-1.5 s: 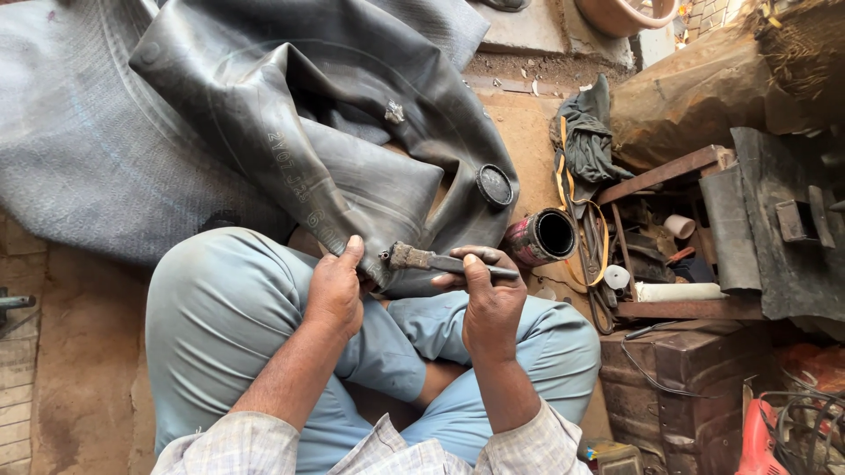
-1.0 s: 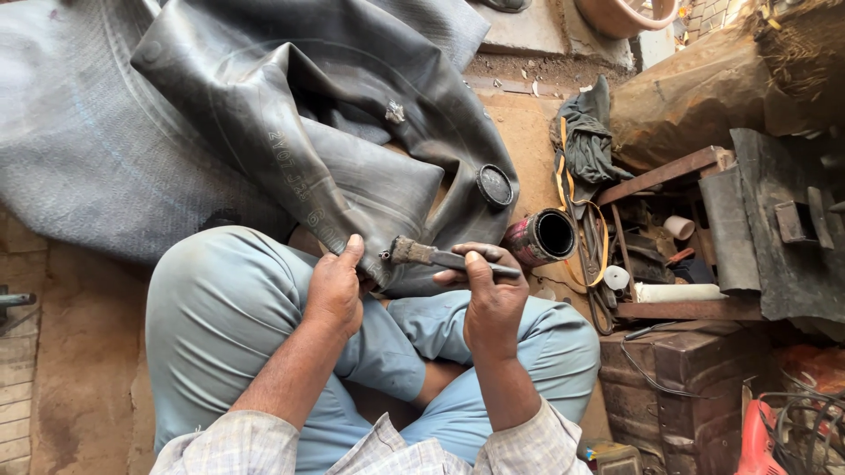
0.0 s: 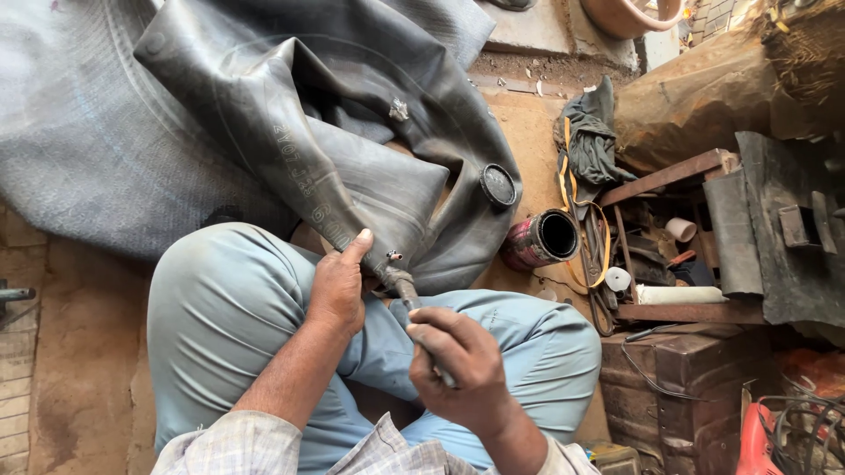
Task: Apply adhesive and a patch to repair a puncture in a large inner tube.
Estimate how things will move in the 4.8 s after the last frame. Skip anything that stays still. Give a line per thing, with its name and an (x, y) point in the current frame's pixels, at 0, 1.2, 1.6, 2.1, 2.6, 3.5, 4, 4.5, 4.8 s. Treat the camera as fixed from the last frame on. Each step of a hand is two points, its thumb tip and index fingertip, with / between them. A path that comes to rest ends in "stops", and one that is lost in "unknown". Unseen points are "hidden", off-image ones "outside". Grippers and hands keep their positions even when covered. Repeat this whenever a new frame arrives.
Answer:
large black rubber inner tube: (334, 142) (331, 143) (333, 144) (329, 144) (324, 146) (325, 146) (330, 141) (350, 137) (379, 127)
flat glue brush: (420, 321) (430, 318) (428, 315) (442, 292) (413, 282) (382, 320) (456, 269) (692, 271) (615, 272)
left hand: (364, 232)/(376, 240) (362, 232)/(376, 242) (361, 232)/(376, 241) (356, 232)/(375, 237) (349, 231)/(374, 236) (340, 229)/(377, 238) (343, 228)/(378, 233) (331, 223)/(361, 228) (335, 216)/(365, 217)
right hand: (420, 343)/(416, 329) (427, 335)/(421, 323) (426, 332)/(420, 320) (441, 299)/(437, 286) (409, 289)/(406, 276) (366, 344)/(363, 315) (446, 291)/(448, 266) (740, 285)/(713, 269) (643, 286)/(633, 278)

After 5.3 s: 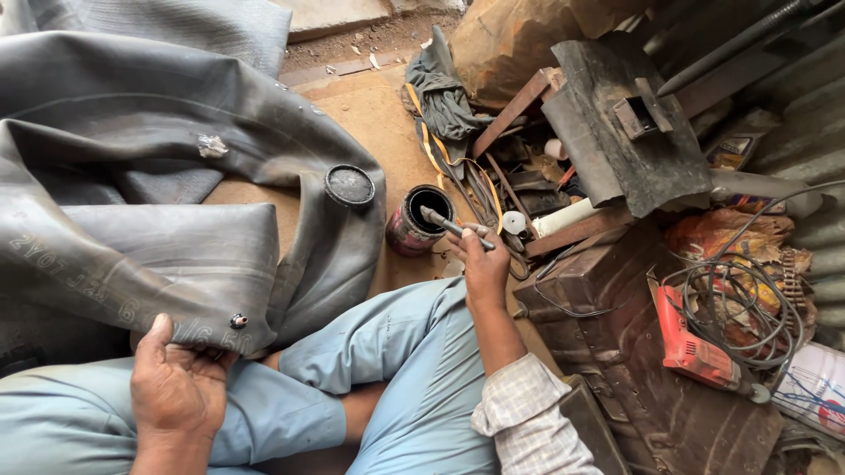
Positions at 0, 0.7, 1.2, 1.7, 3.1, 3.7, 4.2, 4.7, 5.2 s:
large black rubber inner tube: (165, 201) (151, 204) (148, 208) (154, 205) (166, 199) (171, 200) (166, 201) (178, 199) (169, 199)
flat glue brush: (457, 230) (453, 231) (461, 222) (477, 227) (509, 199) hidden hidden hidden hidden
round can lid: (350, 185) (350, 185) (350, 185) (350, 185) (350, 185) (352, 179) (420, 174) (424, 212) (421, 208)
right hand: (468, 231)/(464, 225) (465, 238)/(460, 231) (495, 230)/(480, 228) (499, 224)/(498, 224) (533, 195)/(519, 198) (365, 202)/(350, 143) (419, 196)/(436, 152) (415, 248)/(427, 175) (404, 204)/(429, 141)

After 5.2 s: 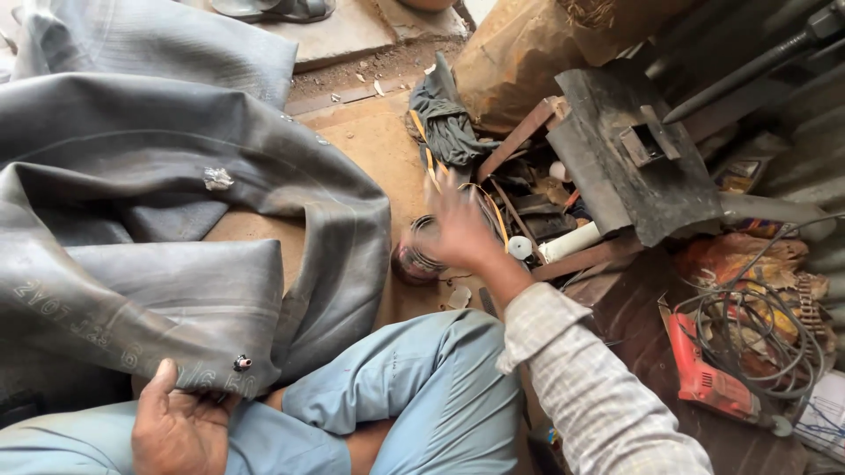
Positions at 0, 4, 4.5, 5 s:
large black rubber inner tube: (169, 237) (158, 219) stops
pink and black adhesive can: (420, 253) hidden hidden (547, 160)
small tin box with hinged lid: hidden (572, 439) (566, 448) outside
right hand: (409, 238)/(433, 173) (621, 464)/outside (544, 429)/(556, 439) (550, 432)/(549, 434)

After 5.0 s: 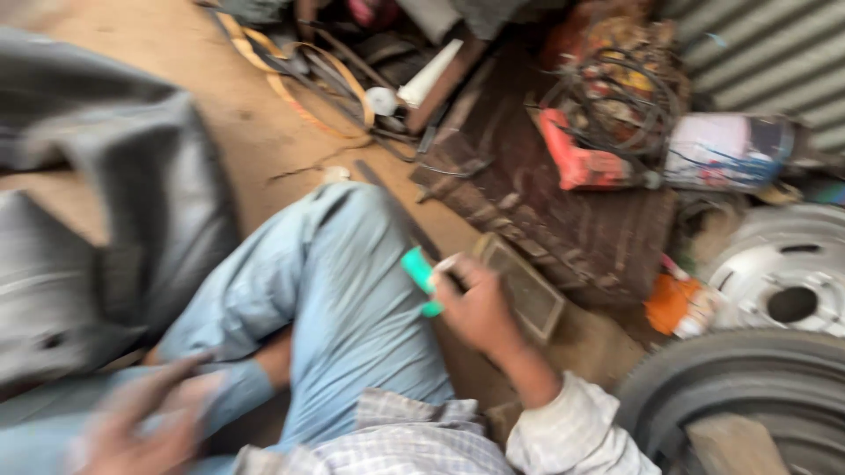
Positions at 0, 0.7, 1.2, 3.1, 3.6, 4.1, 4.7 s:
green-backed rubber patch strip: (422, 278) (250, 347) (227, 354) (121, 320) (119, 347) (112, 360) (106, 367)
large metal scissors: (491, 342) (499, 336) (482, 303) hidden (166, 270) (56, 303) (77, 270)
left hand: (221, 433)/(241, 399) (258, 335)/(269, 331) (224, 347)/(236, 337) (135, 316)/(150, 307) (133, 335)/(154, 324) (142, 348)/(161, 342) (156, 342)/(153, 315)
right hand: (437, 278)/(438, 280) (505, 351)/(510, 323) (480, 323)/(489, 304) unknown

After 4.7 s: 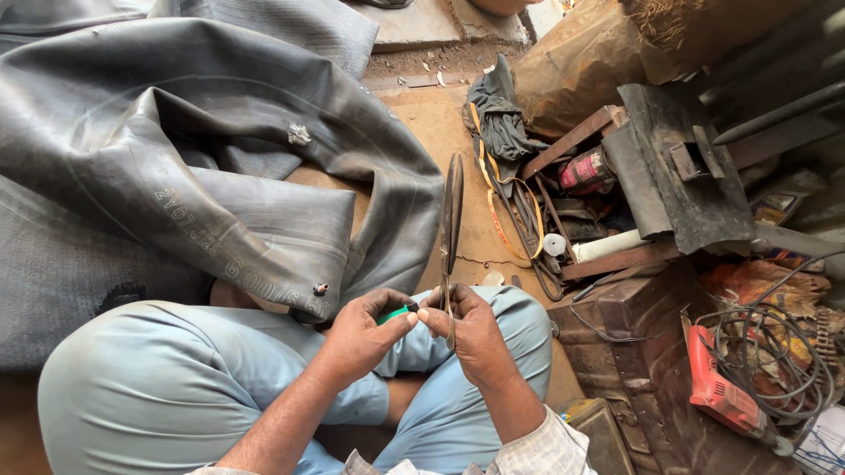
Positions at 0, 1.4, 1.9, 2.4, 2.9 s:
green-backed rubber patch strip: (397, 314) (391, 327) (393, 327) (387, 328) (380, 329)
large metal scissors: (448, 257) (426, 330) (428, 333) (465, 328) (519, 355)
left hand: (416, 318)/(412, 300) (405, 315)/(410, 317) (412, 319)/(420, 319) (402, 312)/(407, 308) (413, 335)/(417, 307)
right hand: (426, 312)/(430, 300) (422, 400)/(463, 363) (434, 395)/(474, 372) (478, 379)/(512, 357) (558, 400)/(573, 359)

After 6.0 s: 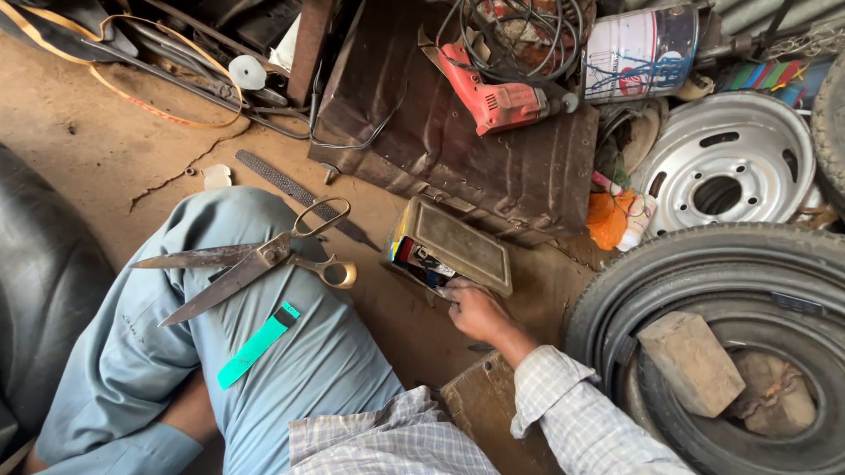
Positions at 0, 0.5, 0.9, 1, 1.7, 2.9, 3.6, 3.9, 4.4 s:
large black rubber inner tube: (40, 284) (40, 284) (40, 284) (40, 284) outside outside outside outside outside
small tin box with hinged lid: (449, 251) (449, 256) (449, 259) (449, 259) (450, 274) (290, 419) stops
right hand: (454, 306)/(446, 293) (458, 287)/(461, 272) (450, 284)/(451, 277) (450, 284)/(450, 280) (504, 269)/(491, 262) outside outside outside outside

